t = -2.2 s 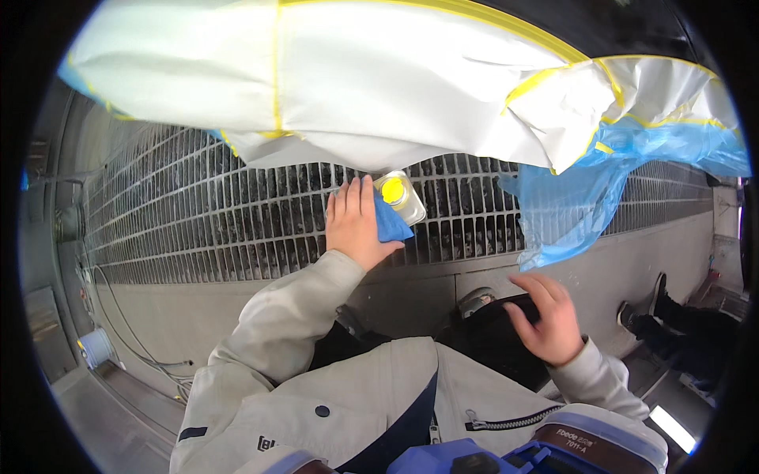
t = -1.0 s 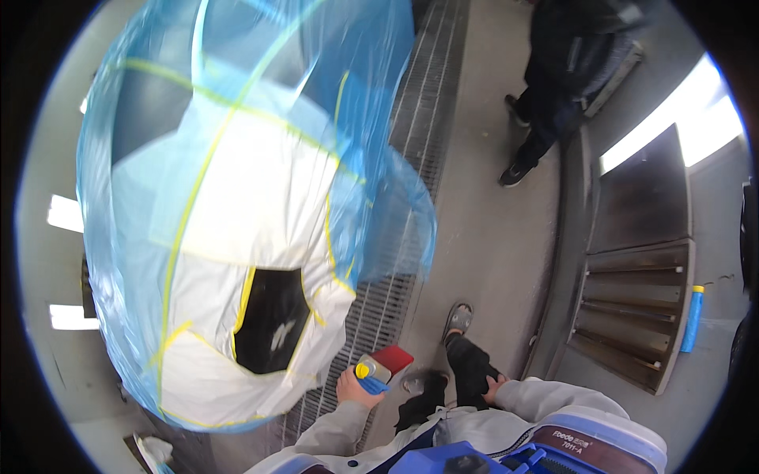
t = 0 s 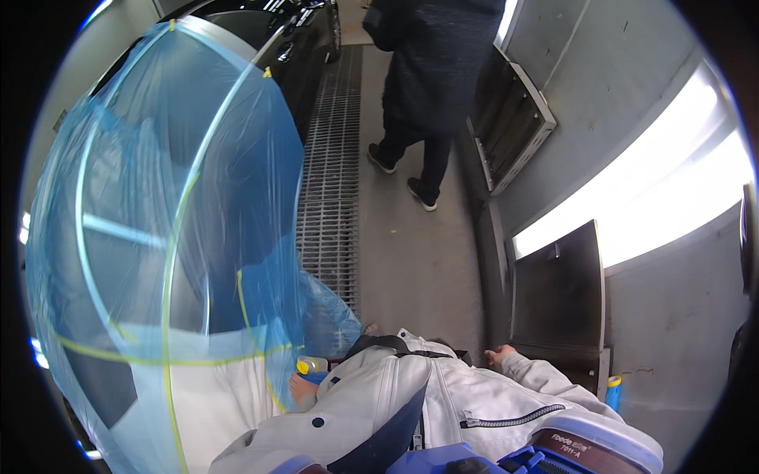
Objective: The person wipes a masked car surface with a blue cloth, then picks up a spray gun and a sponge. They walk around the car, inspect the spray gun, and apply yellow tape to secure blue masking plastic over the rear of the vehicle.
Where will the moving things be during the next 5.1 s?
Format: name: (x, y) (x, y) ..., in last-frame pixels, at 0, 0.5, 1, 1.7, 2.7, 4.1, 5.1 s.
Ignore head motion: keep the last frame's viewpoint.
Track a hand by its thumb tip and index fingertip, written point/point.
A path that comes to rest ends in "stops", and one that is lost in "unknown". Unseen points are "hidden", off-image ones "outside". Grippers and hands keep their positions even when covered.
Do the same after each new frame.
metal can with yellow cap: (317, 367) (326, 255) (340, 193) (346, 121) (336, 72) (382, 18) (409, 35)
blue wiping cloth: (314, 379) (317, 267) (336, 205) (343, 128) (334, 77) (376, 20) (405, 36)
left hand: (318, 376)/(294, 371) (331, 274)/(296, 260) (344, 207)/(317, 202) (354, 132)/(326, 129) (340, 81)/(322, 78) (379, 24)/(370, 17) (403, 40)/(404, 34)
right hand: (482, 353)/(489, 361) (484, 312)/(492, 317) (463, 175)/(466, 183) (440, 100)/(446, 108) (451, 88)/(458, 89) (438, 64)/(437, 68) (395, 43)/(410, 53)

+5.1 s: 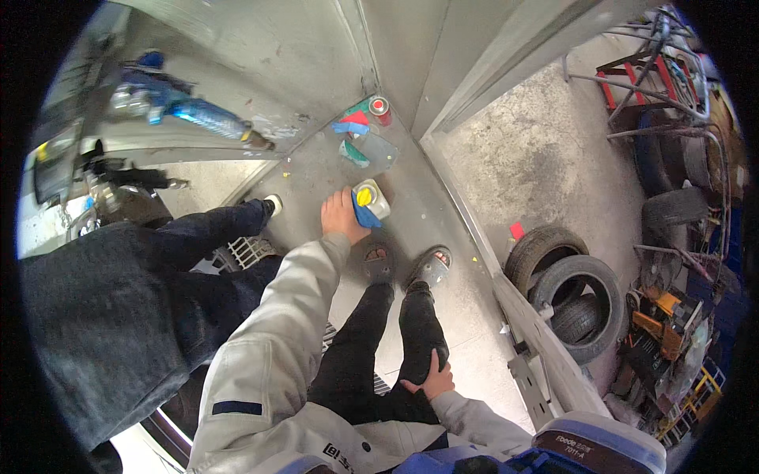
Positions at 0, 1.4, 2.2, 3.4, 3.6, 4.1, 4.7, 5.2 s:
blue wiping cloth: (364, 216) (356, 202) (356, 202) hidden hidden hidden hidden hidden
blue spray gun with large grey cup: (160, 97) (261, 47) (456, 457) outside outside outside outside outside
small black spray gun: (113, 175) (113, 175) (294, 470) outside outside outside outside outside
left hand: (365, 225)/(349, 187) (103, 191)/(63, 203) outside outside outside outside outside outside
right hand: (401, 385)/(437, 351) (198, 159)/(216, 138) outside outside outside outside outside outside

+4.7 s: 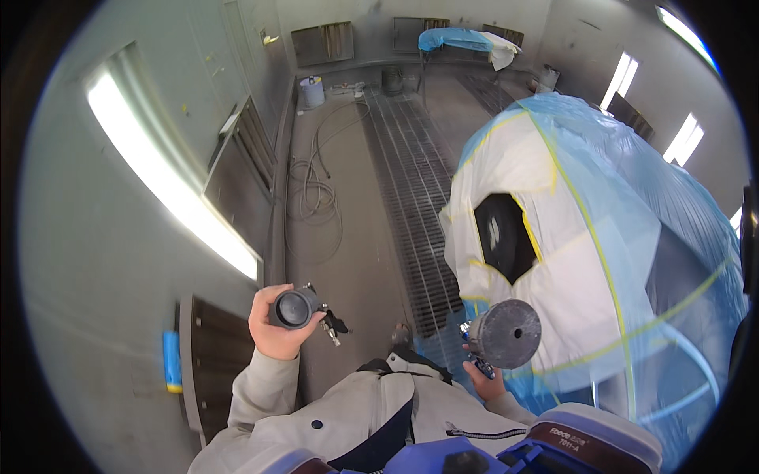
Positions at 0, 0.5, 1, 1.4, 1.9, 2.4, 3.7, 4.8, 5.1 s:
blue spray gun with large grey cup: (493, 340) (413, 154) (421, 104) (412, 79) (378, 52) (367, 48) (328, 53) (318, 78) (332, 101)
small black spray gun: (300, 310) (284, 177) (308, 72) (315, 45) (292, 29) (274, 39) stops
yellow tack cloth: (270, 39) (270, 39) (270, 39) (270, 39) (270, 39) (270, 39) (270, 39) (323, 78) (340, 91)
left hand: (317, 317)/(288, 294) (296, 181)/(277, 172) (313, 75)/(302, 71) (319, 47)/(310, 46) (294, 29)/(288, 32) (275, 38)/(265, 43) (264, 41)/(264, 39) (314, 72)/(309, 78) (329, 97)/(335, 108)
right hand: (464, 366)/(467, 352) (397, 180)/(394, 171) (403, 120)/(405, 117) (401, 92)/(403, 90) (368, 61)/(369, 59) (358, 57)/(360, 56) (333, 56)/(330, 57) (319, 84)/(311, 89) (327, 115)/(324, 124)

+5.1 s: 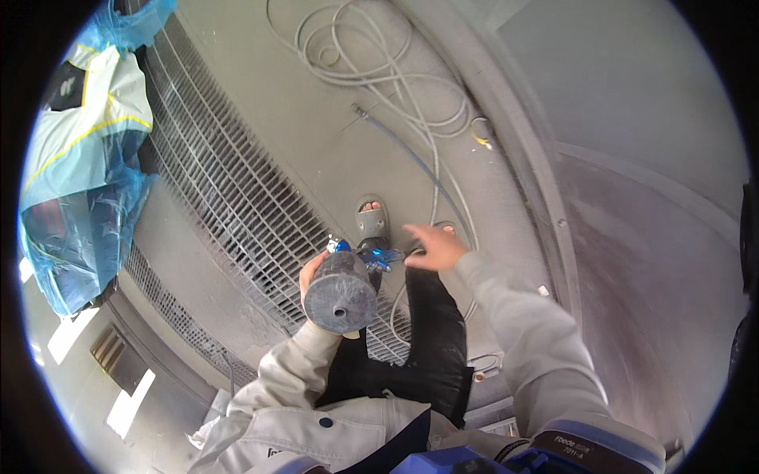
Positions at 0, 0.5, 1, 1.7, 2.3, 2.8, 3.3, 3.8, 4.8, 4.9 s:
blue spray gun with large grey cup: (344, 278) (383, 295) (362, 302) hidden hidden hidden outside outside (163, 463) (166, 462)
yellow tack cloth: (351, 333) hidden hidden hidden hidden hidden outside outside (145, 421) (145, 419)
grey air hose with dark end: (409, 152) (410, 154) (489, 252) outside outside (121, 467) outside (131, 459) (142, 444) (144, 443)
left hand: (363, 296)/(327, 253) (379, 304)/(374, 284) (368, 307)/(353, 273) unknown
right hand: (411, 257)/(408, 224) (430, 182)/(433, 171) (468, 315)/(475, 324) outside outside (124, 473)/(130, 473) outside (136, 462)/(141, 464) (155, 459)/(158, 454) (157, 457)/(159, 453)

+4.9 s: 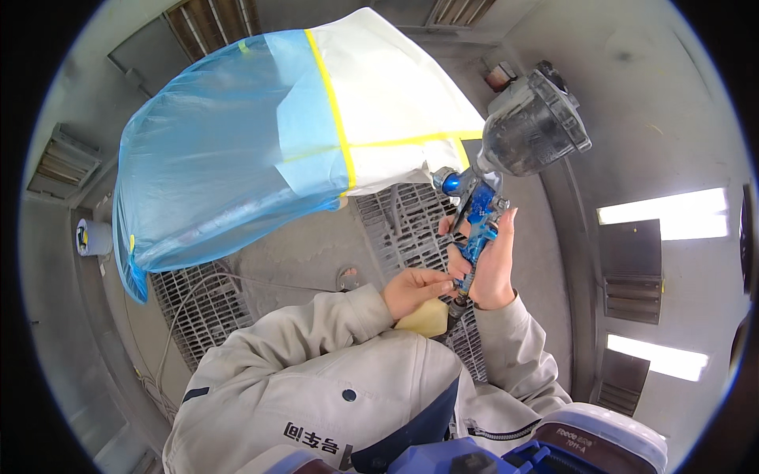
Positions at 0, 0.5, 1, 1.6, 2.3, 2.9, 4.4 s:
blue spray gun with large grey cup: (489, 168) (473, 184) (470, 191) (508, 195) (591, 210) (593, 188) (653, 163)
yellow tack cloth: (425, 319) (433, 322) (433, 324) (440, 328) (448, 156) (466, 216) hidden
grey air hose with dark end: (453, 315) (462, 305) (461, 305) (480, 317) (538, 330) (587, 289) (541, 282)
left hand: (446, 288)/(457, 286) (446, 300)/(456, 294) (444, 302)/(454, 298) (450, 306)/(456, 296) (434, 140)/(434, 123) (469, 231)/(477, 226) (495, 304)/(486, 297)
right hand: (515, 205)/(467, 227) (504, 216)/(459, 242) (502, 222)/(459, 245) (542, 230)/(492, 249) (597, 243)/(558, 250) (591, 218)/(579, 214) (667, 180)/(641, 192)

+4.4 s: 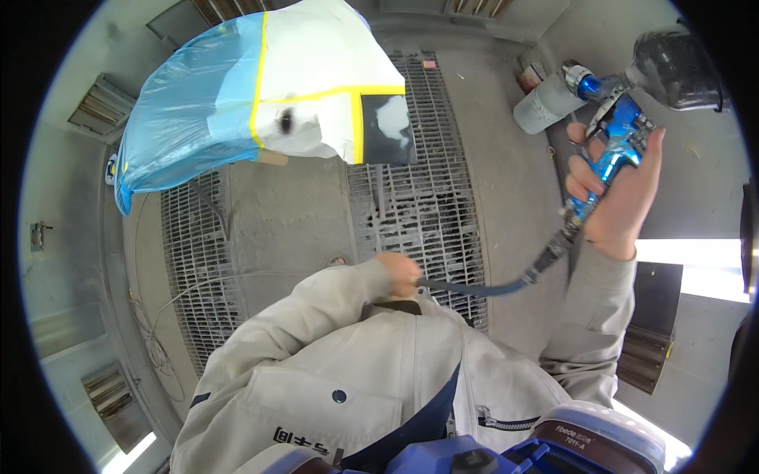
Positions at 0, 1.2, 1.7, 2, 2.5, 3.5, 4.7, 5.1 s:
blue spray gun with large grey cup: (619, 101) (507, 197) (516, 236) (517, 233) (464, 249) (474, 200) (501, 173) (490, 126)
yellow tack cloth: hidden (395, 85) (328, 273) hidden hidden (358, 338) hidden hidden
grey air hose with dark end: (480, 289) (394, 366) (385, 307) (433, 353) (406, 360) (352, 355) (394, 349) (383, 312)
left hand: (409, 296)/(405, 286) (394, 101)/(411, 81) (322, 280)/(322, 275) (274, 331)/(271, 330) (271, 335)/(268, 335) (406, 334)/(420, 330) (334, 295)/(338, 288) (298, 284)/(297, 274)
right hand: (655, 136)/(598, 151) (544, 243)/(470, 259) (535, 287)/(476, 279) (529, 282)/(476, 278) (492, 294)/(428, 300) (515, 259)/(426, 266) (546, 221)/(467, 250) (529, 156)/(469, 194)

